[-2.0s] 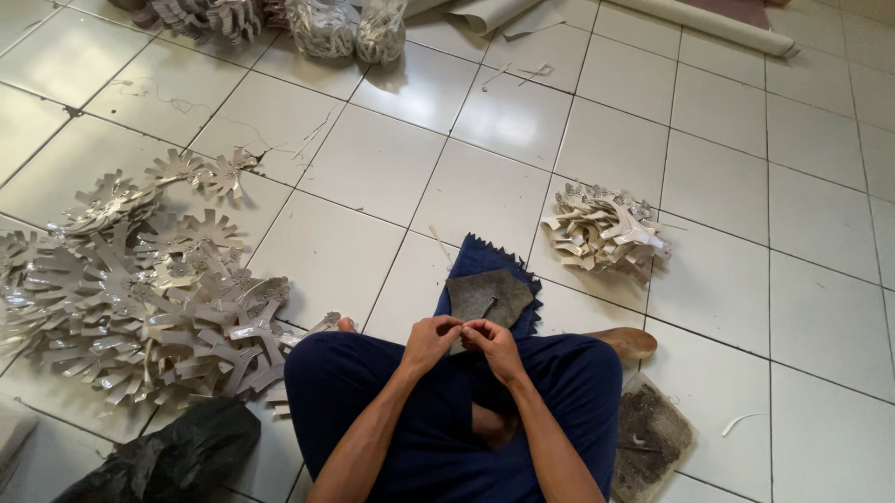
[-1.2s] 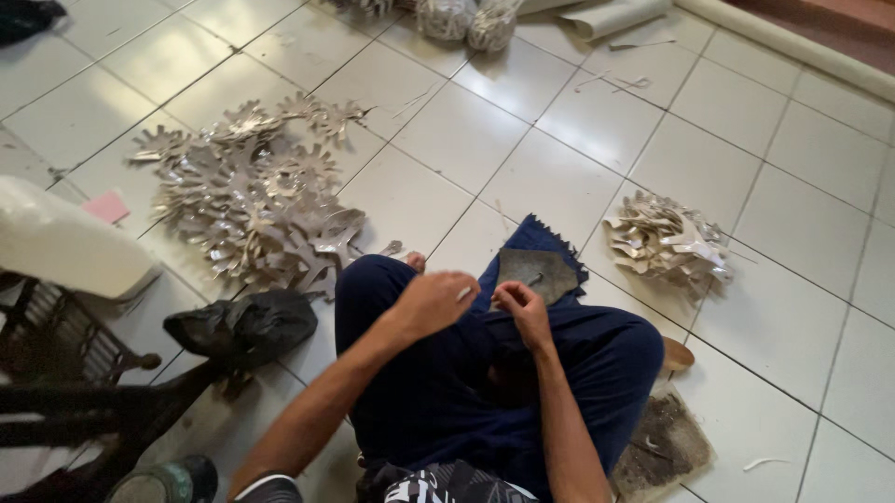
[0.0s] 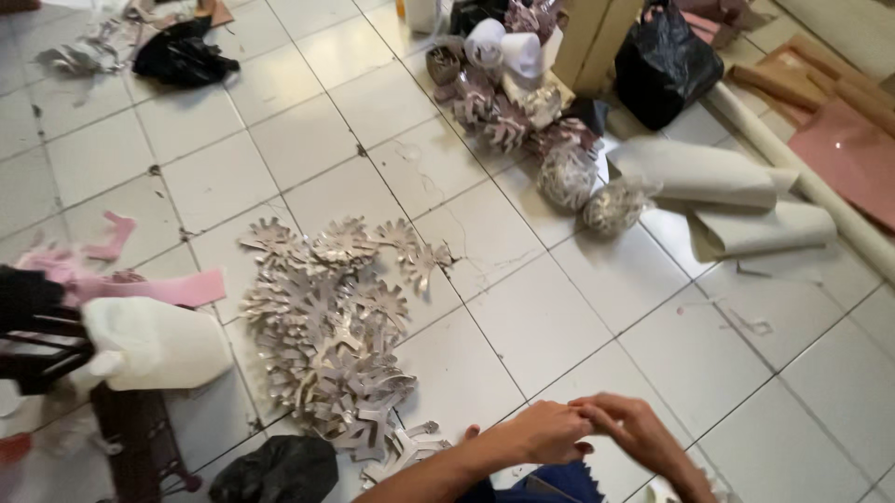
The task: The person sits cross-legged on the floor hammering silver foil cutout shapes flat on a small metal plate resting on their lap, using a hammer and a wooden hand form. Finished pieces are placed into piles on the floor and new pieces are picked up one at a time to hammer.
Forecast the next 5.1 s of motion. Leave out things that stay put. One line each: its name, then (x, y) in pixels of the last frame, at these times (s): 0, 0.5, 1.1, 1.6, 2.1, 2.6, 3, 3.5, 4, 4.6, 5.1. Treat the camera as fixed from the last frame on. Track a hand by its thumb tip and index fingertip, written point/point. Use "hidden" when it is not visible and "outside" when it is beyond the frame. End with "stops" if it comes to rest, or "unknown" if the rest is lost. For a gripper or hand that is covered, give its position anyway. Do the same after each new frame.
left hand: (586, 454)/(578, 438) (571, 331)/(604, 323) outside outside outside outside outside outside outside outside outside
right hand: (584, 408)/(574, 405) (537, 317)/(551, 319) outside outside outside outside outside outside outside outside outside

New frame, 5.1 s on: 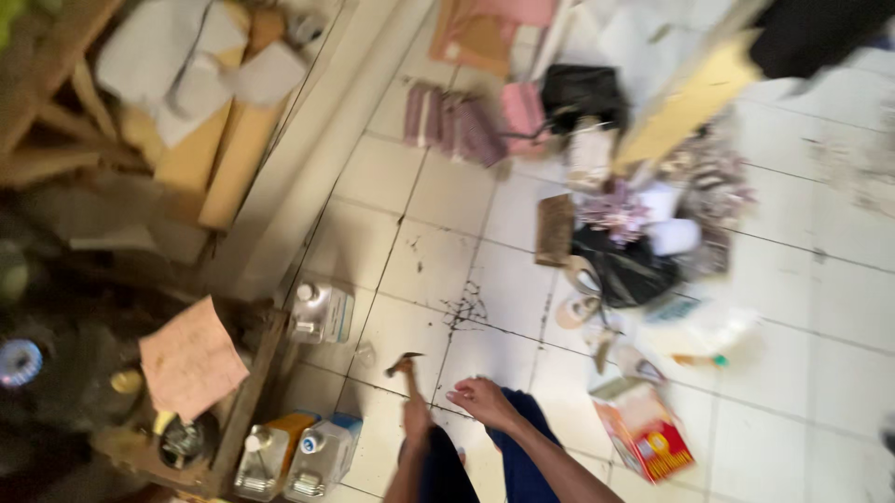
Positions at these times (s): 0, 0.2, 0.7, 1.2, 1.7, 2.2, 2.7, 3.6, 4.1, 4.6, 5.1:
wooden-handled metal hammer: (408, 373) (518, 400) outside outside outside outside outside outside outside outside outside
left hand: (416, 383)/(421, 393) (516, 443)/(506, 440) outside outside outside outside outside outside outside outside outside
right hand: (445, 393)/(456, 389) (508, 403)/(505, 401) outside outside outside outside outside outside outside outside outside

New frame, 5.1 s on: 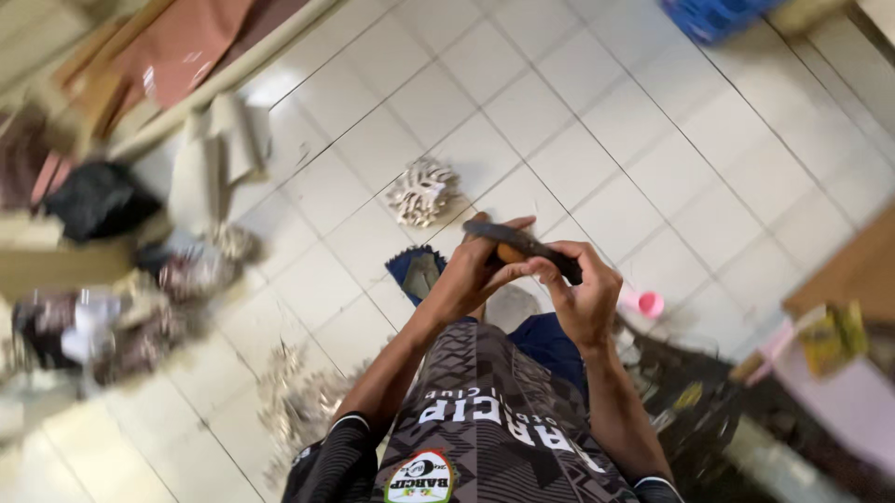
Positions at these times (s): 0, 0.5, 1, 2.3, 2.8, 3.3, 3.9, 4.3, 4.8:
wooden-handled metal hammer: (513, 249) (542, 199) (499, 249) (392, 267) (408, 275) (413, 295) (413, 293) (395, 300) (412, 298)
left hand: (530, 271)/(523, 238) (510, 334)/(503, 338) (540, 341)/(533, 336) (400, 263)/(390, 261) (422, 269)/(418, 275) (429, 294)/(424, 297) (422, 296)/(413, 291) (408, 295)/(407, 304) (424, 298)/(415, 300)
right hand: (536, 259)/(551, 249) (569, 200)/(567, 202) (518, 232)/(526, 252) (398, 255)/(398, 265) (413, 248)/(413, 253) (459, 245)/(457, 229) (461, 232)/(460, 223) (470, 253)/(462, 234) (462, 272)/(450, 254)

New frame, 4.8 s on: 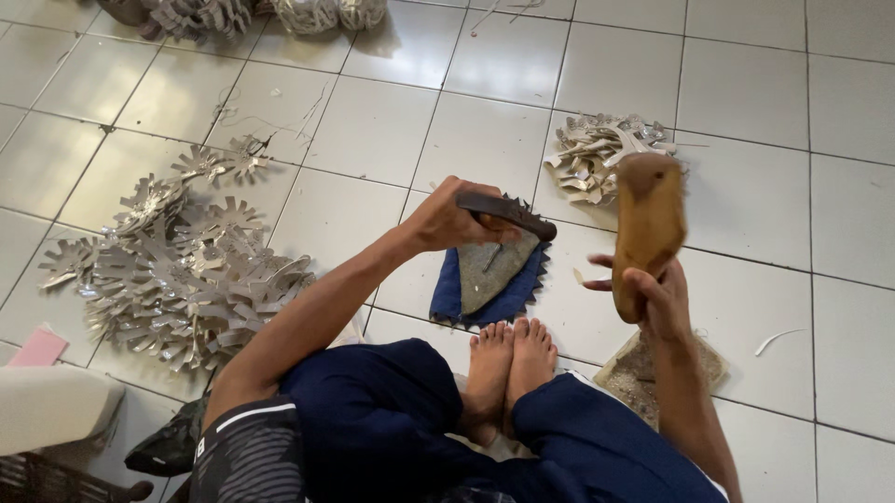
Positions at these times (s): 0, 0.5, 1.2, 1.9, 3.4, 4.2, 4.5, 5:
wooden-handled metal hammer: (498, 218) (485, 201) (509, 245) (510, 255) (512, 246) (513, 258) (492, 231) (517, 246)
wooden shoe-last form: (647, 233) (689, 195) (558, 222) (597, 226) (639, 227) (618, 233) (658, 235) (643, 236)
left hand: (515, 240)/(497, 229) (500, 202)/(487, 205) (518, 263)/(531, 251) (515, 278)/(530, 258) (531, 269)/(523, 250) (528, 280)/(518, 265) (533, 244)/(503, 258) (522, 272)/(522, 252)
right hand: (624, 272)/(623, 238) (666, 273)/(713, 187) (570, 284)/(609, 231) (587, 294)/(645, 242) (618, 300)/(687, 255) (599, 307)/(669, 256) (617, 308)/(702, 259) (611, 307)/(685, 254)

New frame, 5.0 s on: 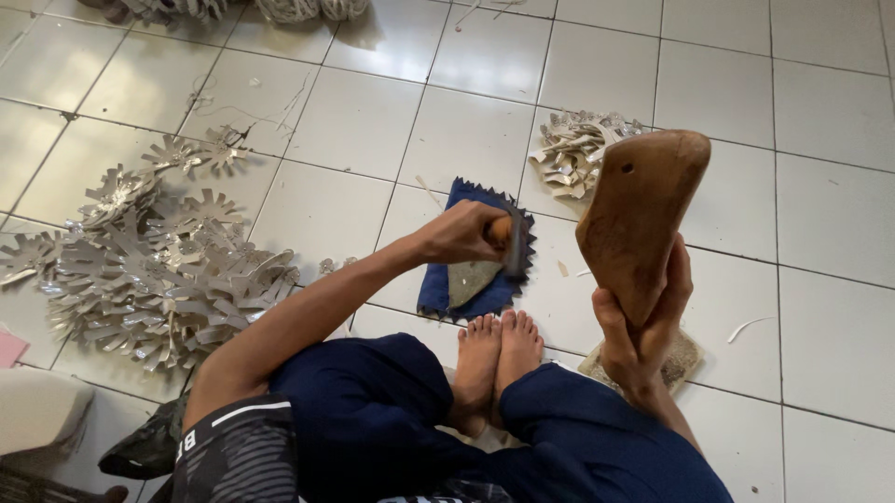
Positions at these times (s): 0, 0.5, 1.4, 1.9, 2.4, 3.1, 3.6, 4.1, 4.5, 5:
wooden-handled metal hammer: (508, 236) (510, 234) (508, 252) (511, 232) (522, 222) (512, 228) (513, 238) (514, 236) (484, 233) (502, 235)
wooden shoe-last form: (638, 221) (577, 220) (555, 234) (671, 229) (615, 215) (577, 213) (560, 214) (565, 217) (665, 201) (669, 201)
left hand: (513, 262)/(513, 242) (521, 247)/(517, 233) (519, 263)/(515, 251) (523, 252)/(516, 241) (530, 237)/(519, 231) (519, 237)/(516, 233) (528, 251)/(522, 241) (530, 254)/(515, 246) (520, 260)/(493, 255) (521, 253)/(512, 242)
right hand: (602, 293)/(673, 240) (575, 294)/(626, 242) (562, 299)/(598, 256) (609, 293)/(697, 263) (587, 282)/(658, 233) (575, 278)/(626, 225) (566, 281)/(610, 237) (572, 288)/(599, 237) (620, 266)/(698, 217) (642, 260)/(701, 215)

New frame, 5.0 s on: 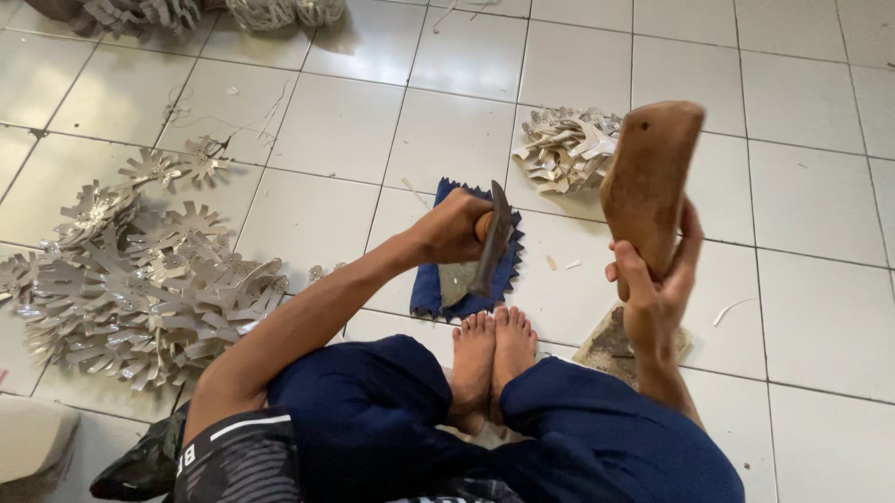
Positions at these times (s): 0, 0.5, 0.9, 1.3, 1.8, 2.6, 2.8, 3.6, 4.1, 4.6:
wooden-handled metal hammer: (489, 231) (498, 240) (501, 242) (497, 239) (482, 230) (489, 227) (492, 224) (510, 188) (543, 179) (593, 197)
wooden shoe-last form: (650, 189) (554, 205) (623, 217) (571, 212) (592, 205) (588, 198) (597, 205) (547, 288) stops
left hand: (509, 247)/(500, 238) (500, 231)/(491, 237) (502, 237)/(492, 237) (508, 244)/(496, 236) (521, 258)/(491, 254) (523, 248)/(498, 252) (518, 240)/(502, 244) (523, 195)/(521, 189) (556, 188)/(563, 178) (577, 245)/(582, 178)
right hand: (627, 247)/(681, 201) (553, 273)/(593, 219) (579, 279)/(650, 244) (562, 280)/(617, 229) (576, 273)/(633, 221) (575, 264)/(623, 208) (598, 239)/(615, 203) (555, 269)/(579, 256) (573, 203)/(586, 169) (619, 216)/(641, 188)

